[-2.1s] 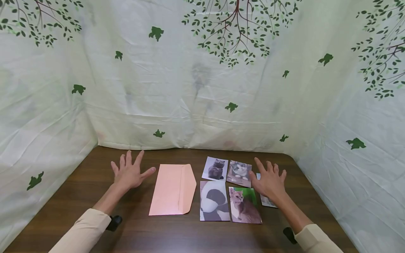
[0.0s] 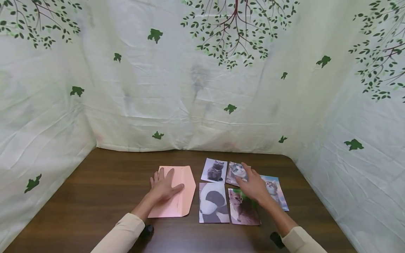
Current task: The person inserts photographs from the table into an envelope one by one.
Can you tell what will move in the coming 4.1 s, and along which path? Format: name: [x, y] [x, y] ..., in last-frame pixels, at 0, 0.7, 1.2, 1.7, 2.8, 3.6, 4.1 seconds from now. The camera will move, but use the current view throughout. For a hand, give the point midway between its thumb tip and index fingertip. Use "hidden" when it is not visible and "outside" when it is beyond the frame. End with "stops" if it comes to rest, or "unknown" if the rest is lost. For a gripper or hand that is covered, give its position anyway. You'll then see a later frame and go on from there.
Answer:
right hand: [233, 170] [224, 169] [224, 169] [228, 167] [264, 165] [278, 180] [279, 183]

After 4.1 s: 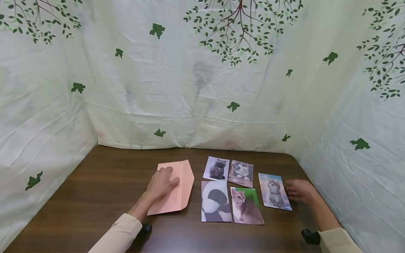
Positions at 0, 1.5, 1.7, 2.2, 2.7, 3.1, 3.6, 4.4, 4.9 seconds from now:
kitten photo with pastel blue background: [274, 191] [271, 187] [272, 185] [273, 179] [268, 175] [261, 172] [250, 169] [238, 166] [229, 165]
right hand: [282, 182] [277, 184] [277, 181] [278, 175] [273, 171] [265, 168] [254, 164] [241, 160] [232, 159]

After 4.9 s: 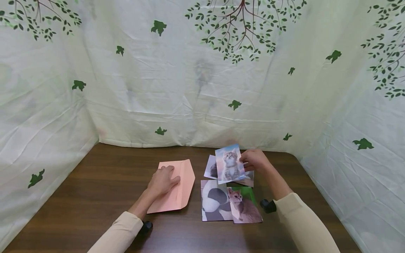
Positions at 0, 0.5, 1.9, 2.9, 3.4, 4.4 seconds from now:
kitten photo with pastel blue background: [230, 164] [222, 165] [203, 171] [190, 175] [190, 176] [186, 176]
right hand: [233, 158] [226, 158] [207, 164] [193, 169] [194, 170] [186, 169]

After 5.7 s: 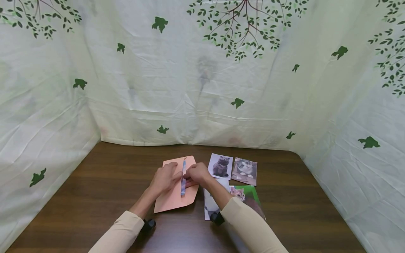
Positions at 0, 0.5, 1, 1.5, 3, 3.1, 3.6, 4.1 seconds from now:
right hand: [178, 176] [178, 176] [184, 173] [198, 164] [246, 175] [247, 176] [251, 182] [250, 185]

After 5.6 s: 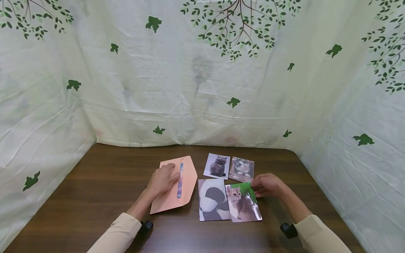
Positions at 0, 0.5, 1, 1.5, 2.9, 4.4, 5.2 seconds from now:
cat photo with green background: [243, 202] [245, 200] [245, 197] [242, 187] [219, 171] [194, 176] [189, 178]
right hand: [245, 185] [246, 183] [246, 179] [244, 168] [225, 154] [201, 160] [193, 163]

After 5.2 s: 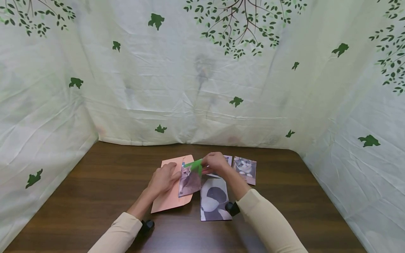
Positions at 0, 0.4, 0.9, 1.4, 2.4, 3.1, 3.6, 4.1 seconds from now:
cat photo with green background: [190, 178] [188, 179] [187, 181] [185, 182] stops
right hand: [195, 163] [191, 164] [187, 166] [184, 167] [178, 167] [177, 168] [183, 164] [202, 158]

